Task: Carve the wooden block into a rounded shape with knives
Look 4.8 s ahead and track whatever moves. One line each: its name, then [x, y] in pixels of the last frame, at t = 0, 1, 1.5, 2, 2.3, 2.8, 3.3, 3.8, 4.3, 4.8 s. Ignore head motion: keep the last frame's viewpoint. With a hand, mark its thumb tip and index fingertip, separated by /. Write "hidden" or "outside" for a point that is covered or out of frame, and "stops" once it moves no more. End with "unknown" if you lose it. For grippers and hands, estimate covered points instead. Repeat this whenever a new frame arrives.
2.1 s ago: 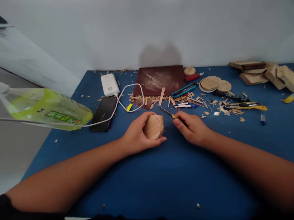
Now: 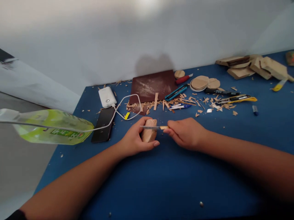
carving knife with black and yellow handle: [164, 128] [165, 131] [165, 126] [166, 122] [166, 125] [164, 131] [166, 125] [167, 125] [165, 129] [164, 132]
right hand: [166, 128]/[172, 129] [166, 128]/[173, 129] [166, 128]/[173, 130] [166, 130]/[173, 132] [165, 131]/[172, 133] [165, 130]/[172, 133] [166, 128]/[173, 131] [167, 128]/[167, 132] [166, 133]/[169, 136] [165, 135]/[169, 138]

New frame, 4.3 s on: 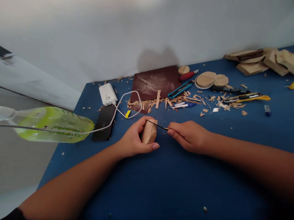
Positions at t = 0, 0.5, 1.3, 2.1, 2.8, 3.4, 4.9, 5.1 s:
carving knife with black and yellow handle: [167, 129] [166, 132] [172, 119] [170, 123] [167, 127] [166, 130] [167, 124] [166, 130]
right hand: [168, 134]/[171, 137] [167, 136]/[171, 138] [170, 127]/[173, 131] [169, 128]/[174, 132] [167, 134]/[169, 133] [168, 136]/[166, 135] [168, 128]/[167, 130] [167, 134]/[165, 134]

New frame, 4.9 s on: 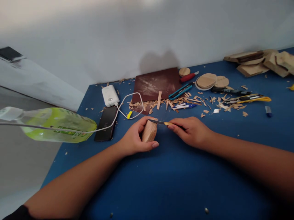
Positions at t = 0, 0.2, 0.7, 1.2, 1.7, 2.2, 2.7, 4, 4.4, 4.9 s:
rounded wooden block with a pointed corner: [150, 131] [151, 133] [150, 130] [152, 132] [152, 134] [148, 132] [155, 134] [158, 138] [150, 130] [154, 135]
carving knife with black and yellow handle: [168, 124] [167, 130] [170, 120] [167, 129] [171, 117] [168, 125] [164, 134] [172, 111] [167, 128] [167, 133]
left hand: [158, 146]/[156, 123] [161, 149]/[157, 125] [160, 145]/[155, 123] [162, 147]/[156, 125] [162, 148]/[156, 124] [153, 148]/[158, 122] [162, 156]/[163, 122] [164, 155]/[163, 126] [159, 146]/[155, 121] [164, 149]/[158, 125]
right hand: [169, 129]/[168, 130] [168, 134]/[166, 135] [171, 124]/[171, 127] [169, 133]/[167, 134] [171, 122]/[173, 125] [171, 131]/[166, 129] [169, 139]/[162, 136] [173, 121]/[167, 120] [170, 133]/[166, 131] [169, 137]/[168, 137]

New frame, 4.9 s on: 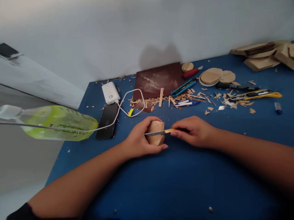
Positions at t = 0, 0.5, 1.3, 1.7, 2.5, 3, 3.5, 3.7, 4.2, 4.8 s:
carving knife with black and yellow handle: [170, 131] [169, 128] [172, 119] [172, 125] [171, 128] [171, 125] stops
left hand: [166, 147]/[160, 123] [166, 143]/[159, 123] stops
right hand: [172, 135]/[170, 135] [172, 131]/[171, 132] [173, 123]/[175, 126] [172, 130]/[172, 131] [173, 133]/[172, 134] [173, 128]/[174, 129] [172, 130]/[173, 131] stops

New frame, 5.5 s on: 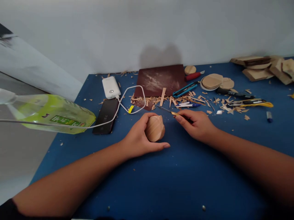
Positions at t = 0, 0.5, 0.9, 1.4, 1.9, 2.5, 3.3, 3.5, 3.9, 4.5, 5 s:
rounded wooden block with a pointed corner: [155, 128] [157, 127] [157, 128] [156, 126] [156, 126] [156, 126] [150, 119] [151, 119] [156, 125] stops
carving knife with black and yellow handle: [175, 114] [176, 115] [177, 120] [174, 119] [176, 120] [175, 121] [173, 121] [174, 120] [173, 121] [172, 121] [176, 122]
left hand: [168, 145]/[158, 118] [166, 140]/[160, 116] [166, 143]/[160, 116] [165, 141]/[159, 118] [165, 140]/[159, 117] [165, 141]/[157, 116] [158, 127]/[154, 111] [160, 129]/[154, 111] [165, 141]/[158, 115] [161, 130]/[159, 114] [159, 125]/[162, 117]
right hand: [176, 119]/[176, 119] [177, 122]/[175, 120] [175, 126]/[176, 124] [173, 125]/[172, 125] [174, 124]/[168, 123] [174, 124]/[173, 128] [174, 125]/[171, 128] [175, 123]/[171, 126] [175, 126]/[171, 125] [175, 127]/[170, 125] [176, 127]/[172, 127]

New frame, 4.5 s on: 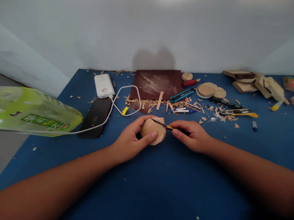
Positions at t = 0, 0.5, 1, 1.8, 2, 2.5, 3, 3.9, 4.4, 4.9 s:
left hand: [159, 136]/[157, 119] [157, 131]/[159, 122] [156, 132]/[159, 122] [157, 132]/[160, 122] [157, 131]/[159, 120] [158, 133]/[159, 122] [157, 134]/[159, 123] [155, 129]/[158, 118] [157, 130]/[159, 120] [158, 132]/[158, 122]

